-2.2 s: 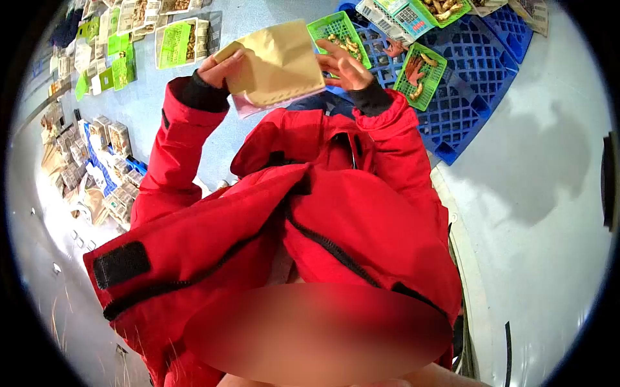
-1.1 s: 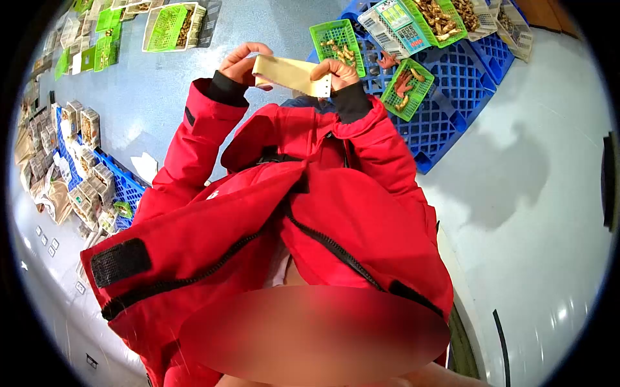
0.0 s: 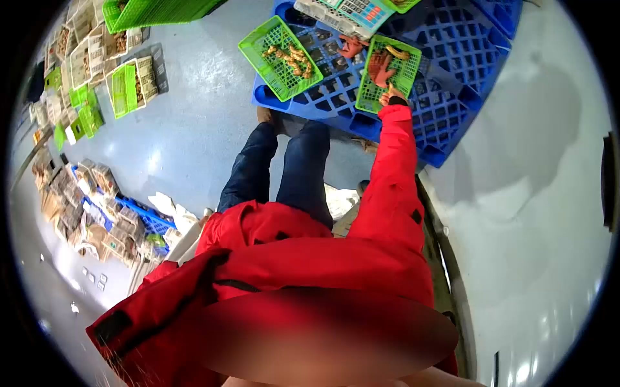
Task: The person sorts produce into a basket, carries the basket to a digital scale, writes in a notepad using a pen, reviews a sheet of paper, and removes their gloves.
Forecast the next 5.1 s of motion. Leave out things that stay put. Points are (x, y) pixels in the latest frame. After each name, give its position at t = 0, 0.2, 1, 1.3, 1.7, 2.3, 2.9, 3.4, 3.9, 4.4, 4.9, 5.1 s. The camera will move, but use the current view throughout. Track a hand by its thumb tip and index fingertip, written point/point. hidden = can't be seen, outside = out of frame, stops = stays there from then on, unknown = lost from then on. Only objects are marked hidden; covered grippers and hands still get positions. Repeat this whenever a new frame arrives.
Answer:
pink rubber glove: (380, 70) (378, 67) (336, 45) (324, 55) (208, 137) (153, 182) (102, 187) (85, 190) (62, 192) (47, 190) stops
pink rubber glove: (351, 45) (351, 45) (351, 45) (343, 46) (215, 102) (152, 151) (99, 170) (84, 175) (63, 180) (48, 178) (40, 179) (38, 178)
left hand: (187, 214)/(192, 207) (187, 220)/(190, 214) (188, 226)/(190, 223) (172, 262)/(173, 255) (180, 278)/(182, 261) (142, 280)/(143, 271) (117, 270)/(120, 267) (93, 238)/(95, 235) (66, 214)/(66, 212) (48, 191)/(49, 190) (42, 193)/(43, 190) (42, 192)/(42, 191)
right hand: (389, 89)/(387, 85) (395, 70)/(388, 64) (340, 54)/(337, 44) (316, 51)/(311, 41) (212, 112)/(206, 113) (138, 165)/(139, 166) (92, 178)/(94, 181) (77, 183)/(79, 183) (59, 189)/(60, 188) (46, 187)/(46, 186) (38, 188)/(39, 187) (36, 185)/(36, 184)

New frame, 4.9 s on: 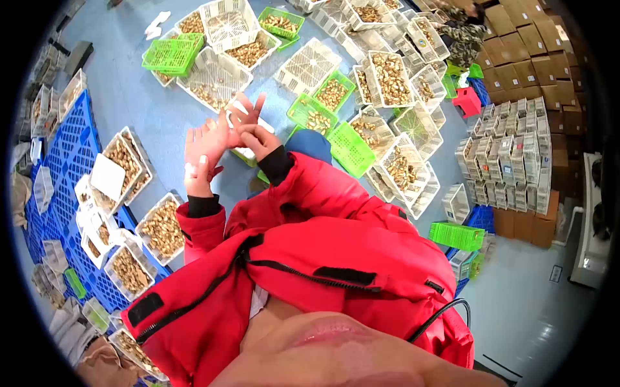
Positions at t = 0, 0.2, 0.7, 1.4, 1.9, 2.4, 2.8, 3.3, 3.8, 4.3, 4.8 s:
pink rubber glove: (206, 144) (190, 141) (221, 86) outside outside outside outside outside outside outside outside
pink rubber glove: (245, 118) (238, 93) (208, 59) outside outside outside outside outside outside outside outside
left hand: (205, 157)/(198, 144) (190, 146)/(175, 132) (215, 80)/(219, 79) outside outside outside outside outside outside outside outside
right hand: (244, 135)/(241, 130) (245, 107)/(243, 103) (227, 74)/(221, 52) outside outside outside outside outside outside outside outside

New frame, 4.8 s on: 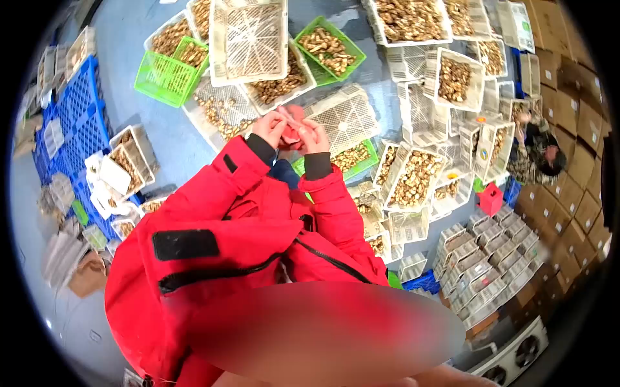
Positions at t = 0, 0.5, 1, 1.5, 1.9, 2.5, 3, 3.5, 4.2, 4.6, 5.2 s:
pink rubber glove: (289, 144) (278, 146) (282, 148) (269, 158) (259, 166) (243, 180) (253, 169) (286, 120) (275, 109) (261, 109) (287, 119)
pink rubber glove: (292, 122) (277, 120) (266, 110) (273, 119) (264, 117) (275, 129) (258, 112) (260, 135) (254, 135) (250, 133) (266, 149)
left hand: (283, 121)/(285, 120) (267, 130)/(267, 124) (252, 121)/(252, 115) (269, 129)/(278, 120) (277, 109)/(285, 108) (278, 110)/(303, 112) (267, 97)/(274, 95) (276, 123)/(282, 122) (276, 125)/(275, 128) (271, 124)/(275, 113) (286, 150)/(287, 145)
right hand: (300, 131)/(304, 123) (288, 126)/(290, 124) (280, 127)/(280, 132) (264, 136)/(269, 135) (256, 151)/(259, 147) (245, 159)/(251, 161) (260, 146)/(263, 148) (295, 111)/(287, 107) (279, 130)/(279, 109) (266, 125)/(263, 113) (301, 102)/(288, 97)

